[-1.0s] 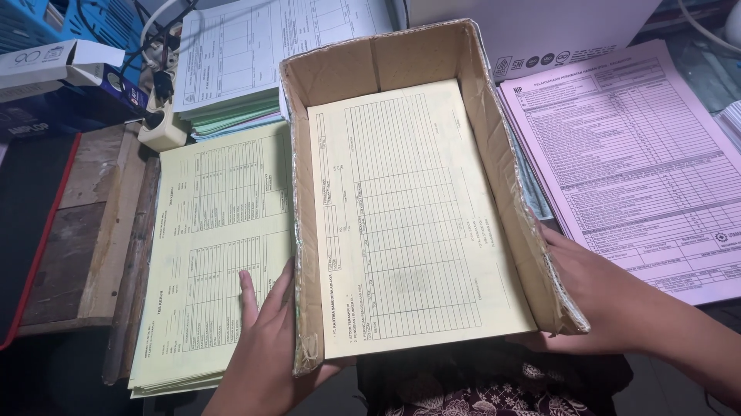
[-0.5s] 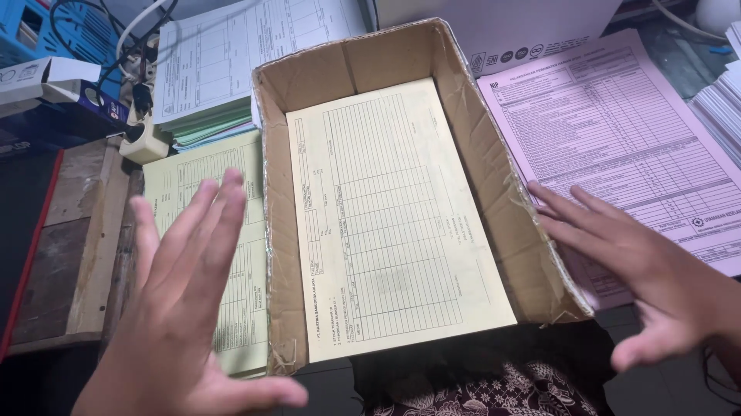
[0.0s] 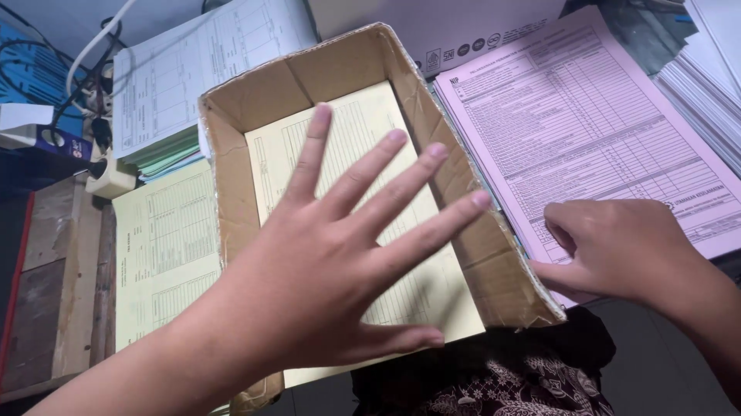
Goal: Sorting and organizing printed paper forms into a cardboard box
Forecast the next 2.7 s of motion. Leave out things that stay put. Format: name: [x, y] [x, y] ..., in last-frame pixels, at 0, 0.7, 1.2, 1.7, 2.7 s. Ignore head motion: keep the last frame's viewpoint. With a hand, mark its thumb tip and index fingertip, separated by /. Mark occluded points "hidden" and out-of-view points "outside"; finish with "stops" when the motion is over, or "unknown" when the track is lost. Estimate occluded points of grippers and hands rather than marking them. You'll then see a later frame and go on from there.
pink printed form: [585, 150] [637, 162] [556, 186] [569, 178] [578, 160]
left hand: [447, 352]/[485, 200] [522, 101]/[535, 122] [525, 119]/[531, 143] [566, 116]/[555, 143] [576, 134]/[567, 151]
right hand: [537, 264]/[578, 253] [547, 242]/[568, 259] [574, 220]/[611, 255] [626, 194]/[595, 221] [641, 207]/[617, 237]

